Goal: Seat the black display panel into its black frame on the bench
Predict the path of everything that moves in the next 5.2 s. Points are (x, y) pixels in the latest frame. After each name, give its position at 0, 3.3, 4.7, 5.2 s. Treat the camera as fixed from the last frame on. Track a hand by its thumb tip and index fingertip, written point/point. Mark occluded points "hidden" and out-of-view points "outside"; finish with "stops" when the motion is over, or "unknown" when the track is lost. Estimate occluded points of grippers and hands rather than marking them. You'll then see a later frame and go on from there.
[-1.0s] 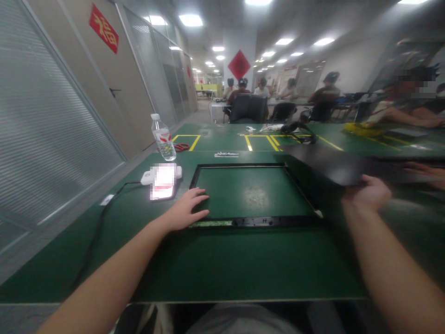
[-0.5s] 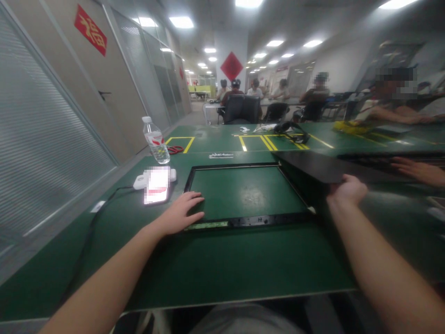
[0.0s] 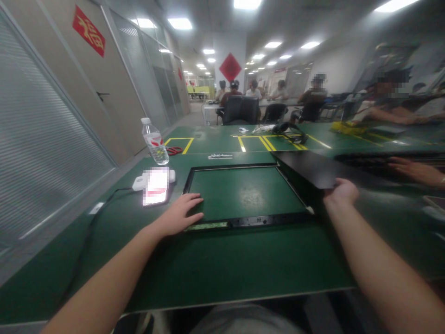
black display panel: (320, 169) (243, 183) (241, 181) (239, 184)
left hand: (203, 214)/(204, 202) (185, 193)/(189, 180) (196, 195)/(192, 181) (194, 195)/(192, 183)

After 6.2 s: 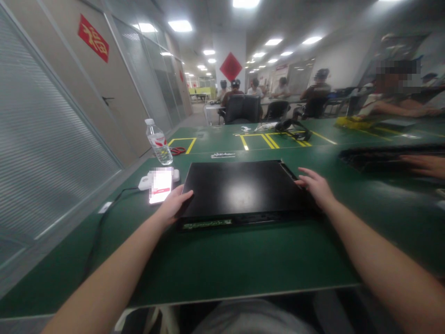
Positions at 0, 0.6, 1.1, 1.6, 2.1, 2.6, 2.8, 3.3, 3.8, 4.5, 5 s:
left hand: (196, 193)/(195, 186) (196, 193)/(195, 187) (198, 197)/(197, 182) (198, 196)/(196, 185) (197, 194)/(199, 182) (194, 191)/(197, 181) (193, 188)/(197, 178) (192, 185)/(196, 181) (191, 186)/(196, 185) (194, 190)/(197, 185) (195, 195)/(195, 190)
right hand: (298, 176)/(297, 170) (300, 176)/(299, 175) (301, 176)/(300, 177) (300, 177)/(299, 179) (298, 180)/(297, 182) (297, 182)/(295, 183) (297, 182)/(295, 183) (296, 185)/(294, 185) (297, 186)/(294, 186) (299, 186)/(295, 187) (302, 184)/(299, 186)

